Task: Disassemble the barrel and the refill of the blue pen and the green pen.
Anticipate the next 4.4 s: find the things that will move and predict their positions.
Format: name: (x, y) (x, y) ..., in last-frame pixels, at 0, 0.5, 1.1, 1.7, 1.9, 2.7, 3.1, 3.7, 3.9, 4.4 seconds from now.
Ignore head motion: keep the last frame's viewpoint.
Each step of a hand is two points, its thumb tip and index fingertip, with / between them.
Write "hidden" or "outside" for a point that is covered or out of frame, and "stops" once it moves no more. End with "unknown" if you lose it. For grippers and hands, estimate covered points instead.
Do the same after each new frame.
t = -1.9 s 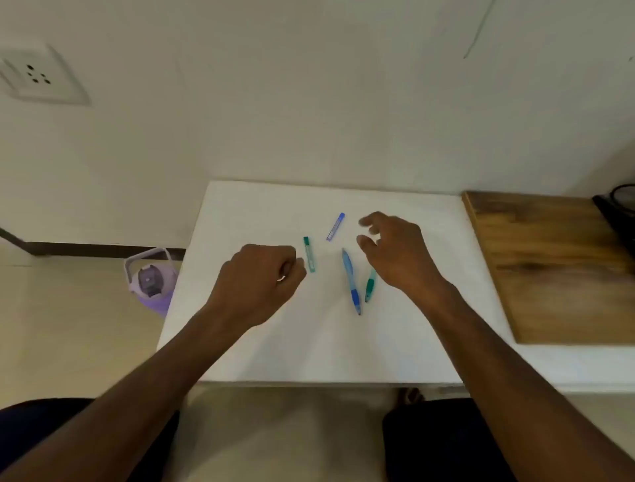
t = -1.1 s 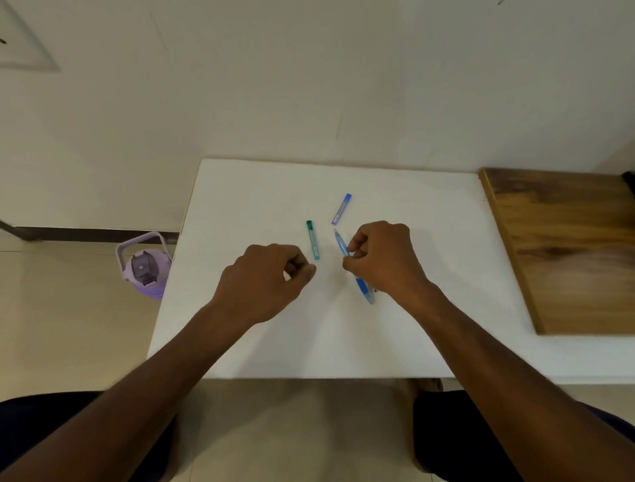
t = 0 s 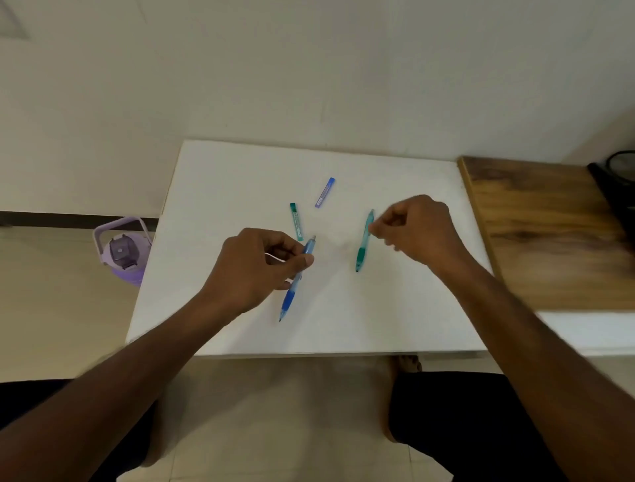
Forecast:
blue mechanical pencil: (297, 279) (299, 284) (308, 289) (306, 281) (302, 286) (280, 286) (273, 285) stops
translucent purple-blue lead tube: (324, 193) (324, 193) (324, 193) (324, 193) (324, 193) (324, 193) (322, 194) (330, 262) (326, 263) (302, 252)
small blue lead tube cap: (331, 180) (331, 180) (331, 180) (331, 180) (331, 180) (331, 180) (329, 179) (321, 198) (317, 205) (307, 225)
small translucent blue pencil end cap: (353, 241) (383, 253) stops
tiny pencil eraser plug: (315, 237) (319, 241) (358, 231) (394, 221) (393, 258) hidden hidden hidden hidden hidden
left hand: (312, 255)/(303, 256) (317, 259)/(307, 259) (328, 264)/(319, 264) (327, 257)/(317, 258) (319, 261)/(308, 262) (291, 261)/(272, 264) (279, 254)/(259, 256) (280, 254)/(260, 256) (282, 248)/(268, 247) (306, 232)/(299, 230)
right hand: (368, 224)/(378, 229) (377, 209)/(375, 217) (339, 246)/(333, 250) (395, 220)/(400, 224) (388, 259)/(401, 261) (333, 214)/(341, 218) (317, 204)/(319, 178) (320, 229)/(326, 230) (320, 237)/(320, 231) (311, 222)/(312, 214)

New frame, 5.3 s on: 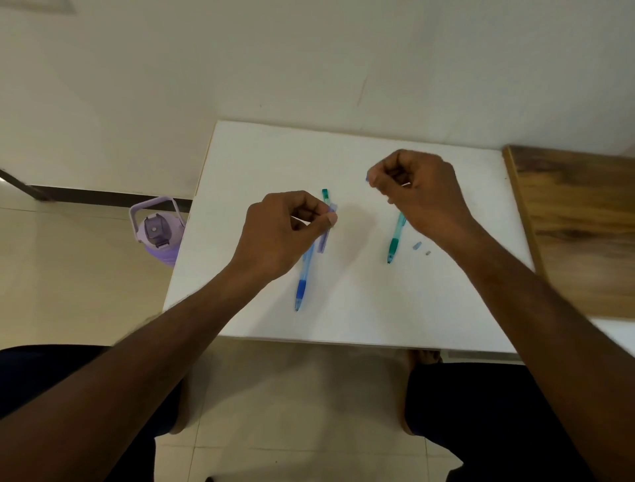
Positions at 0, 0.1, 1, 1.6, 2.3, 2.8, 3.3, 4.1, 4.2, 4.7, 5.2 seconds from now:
translucent purple-blue lead tube: (326, 231) (325, 223) (327, 206) (333, 227) (345, 224) (372, 192) (357, 205) (342, 211) (343, 212) (341, 216) (342, 217)
small blue lead tube cap: (368, 180) hidden hidden (349, 193) stops
thin pencil lead refill: hidden hidden hidden hidden hidden (337, 180) (336, 188) (334, 199) stops
left hand: (333, 211)/(326, 216) (329, 202)/(322, 206) (327, 205)/(321, 197) (250, 177)/(328, 166) (249, 166)/(333, 160) (317, 190)/(329, 192) (322, 179)/(325, 180) (326, 180)/(319, 173) stops
right hand: (374, 173)/(373, 178) (367, 209)/(371, 211) (325, 219)/(335, 205) (314, 228)/(320, 219) (330, 223)/(333, 214) (359, 188)/(361, 182) (345, 199)/(349, 193) (332, 211)/(343, 207) (332, 212)/(345, 208) stops

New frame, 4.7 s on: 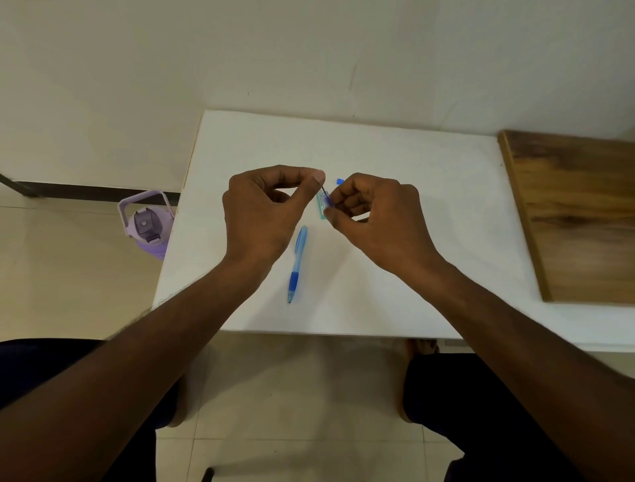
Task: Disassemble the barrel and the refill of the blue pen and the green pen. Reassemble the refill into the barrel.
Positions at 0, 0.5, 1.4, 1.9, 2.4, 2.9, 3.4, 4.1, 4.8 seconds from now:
blue mechanical pencil: (297, 264) (297, 264) (297, 264) (297, 264) (297, 264) (297, 264) (297, 264) (297, 264) (315, 227)
translucent purple-blue lead tube: (330, 205) (331, 206) (331, 209) (332, 216) (333, 218) (338, 214) (348, 260) stops
thin pencil lead refill: (323, 190) (324, 191) (326, 194) (323, 192) (324, 192) (320, 184) (325, 222) (323, 210) (360, 177)
left hand: (315, 171)/(309, 168) (316, 169)/(310, 165) (320, 172)/(315, 168) (314, 170)/(312, 162) (317, 169)/(306, 159) (305, 153)/(297, 143) (317, 189)/(313, 184) (320, 192)/(312, 200) (330, 222)/(321, 210)
right hand: (322, 204)/(334, 200) (323, 206)/(334, 201) (323, 209)/(333, 205) (323, 210)/(334, 203) (323, 208)/(335, 203) (330, 214)/(344, 216) (333, 241)/(351, 251) (329, 220)/(331, 220) (357, 177)/(357, 182)

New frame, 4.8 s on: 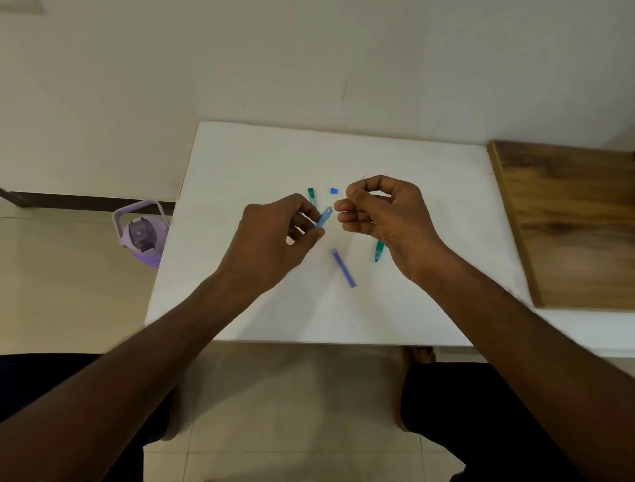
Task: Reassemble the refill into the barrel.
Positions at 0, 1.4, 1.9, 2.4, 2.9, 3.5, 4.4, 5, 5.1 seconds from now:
blue mechanical pencil: (309, 237) (312, 237) (315, 235) (322, 239) (320, 242) (316, 241) (317, 239) (318, 235) (320, 234)
tiny pencil eraser plug: (415, 250) (415, 250) (415, 250) (411, 250) (366, 198) (344, 203) (350, 222) (342, 194) (343, 194)
left hand: (324, 231)/(314, 219) (326, 226)/(318, 215) (327, 218)/(319, 182) (333, 221)/(327, 189) (335, 223)/(334, 208) (334, 224)/(333, 206) (334, 230)/(338, 214) (330, 217)/(331, 201) (331, 217)/(331, 201)
right hand: (350, 187)/(350, 192) (333, 205)/(339, 177) (398, 209)/(405, 209) (406, 247)/(417, 243) (374, 192)/(372, 190) (350, 198)/(344, 204) (352, 219)/(352, 223) (404, 246)/(405, 236) (404, 245)/(402, 234)

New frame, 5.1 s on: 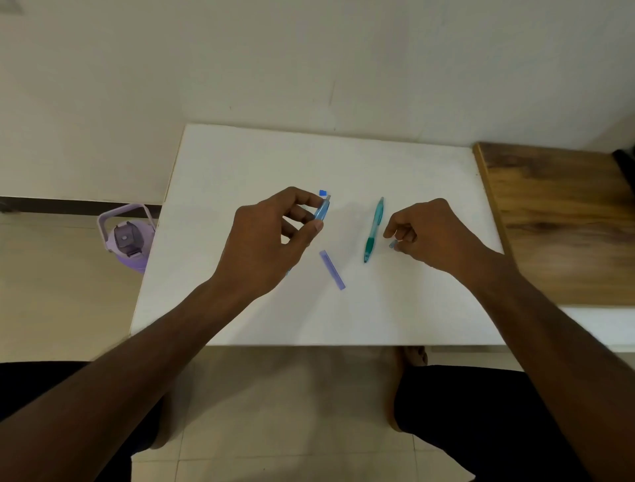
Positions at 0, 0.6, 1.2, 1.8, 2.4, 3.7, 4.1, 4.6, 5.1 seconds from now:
blue mechanical pencil: (307, 237) (303, 240) (303, 244) (307, 263) (285, 266) (269, 284) stops
translucent purple-blue lead tube: (332, 269) (332, 269) (332, 269) (332, 269) (332, 270) (280, 199) (293, 204) (310, 217) (312, 220)
small blue lead tube cap: (322, 193) (322, 193) (322, 193) (322, 193) (322, 193) hidden (339, 220) (331, 213) (321, 205)
small translucent blue pencil end cap: (393, 244) (340, 197) (336, 211) (329, 230) (278, 225) hidden hidden hidden hidden
left hand: (318, 219)/(318, 204) (318, 224)/(317, 209) (321, 228)/(322, 213) (326, 244)/(325, 235) (293, 242)/(275, 236) (280, 211)/(277, 211) (292, 216)/(289, 218) (303, 232)/(302, 228) (307, 235)/(305, 230)
right hand: (393, 246)/(391, 235) (346, 199)/(341, 189) (343, 206)/(336, 200) (334, 225)/(326, 219) (317, 257)/(336, 251) (332, 203)/(321, 195) (337, 222)/(331, 214) (334, 193)/(334, 186) (327, 199)/(329, 193)

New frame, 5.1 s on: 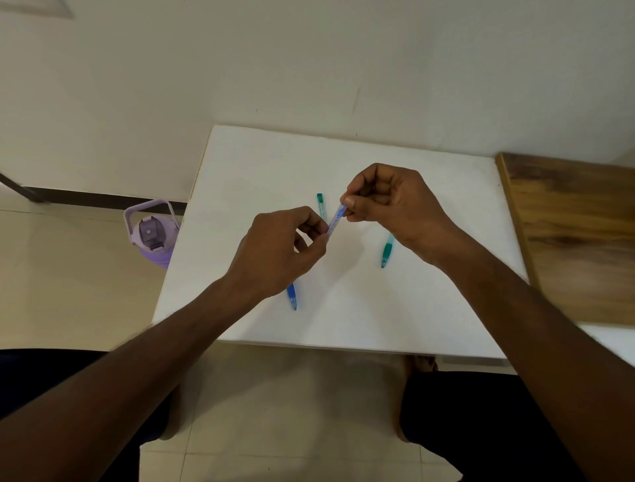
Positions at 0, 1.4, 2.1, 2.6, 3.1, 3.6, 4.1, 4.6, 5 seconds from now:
green mechanical pencil: (390, 241) (390, 241) (339, 237) (333, 260) (324, 255) (323, 255) (325, 255) (314, 245) (308, 245)
translucent purple-blue lead tube: (334, 223) (408, 259) (407, 265) stops
small blue lead tube cap: (343, 208) (412, 244) hidden hidden hidden hidden hidden hidden hidden
small translucent green pencil end cap: (401, 206) (401, 206) (340, 193) (336, 216) (356, 230) (372, 242) stops
tiny pencil eraser plug: hidden hidden hidden hidden (339, 209) (342, 211) (349, 216) (386, 236) (383, 237)
left hand: (328, 237)/(326, 232) (317, 242)/(313, 237) (324, 216)/(323, 220) (334, 224)/(336, 233) (332, 222)/(335, 229) (336, 220)/(332, 230) (342, 221)/(340, 231) (320, 207)/(329, 220) (316, 207)/(321, 217)
right hand: (349, 202)/(351, 196) (402, 237)/(417, 235) (338, 216)/(340, 198) (336, 210)/(333, 215) (369, 246)/(389, 245) (343, 213)/(342, 217) (352, 217)/(350, 227) (392, 233)/(396, 238) (374, 194)/(376, 199)

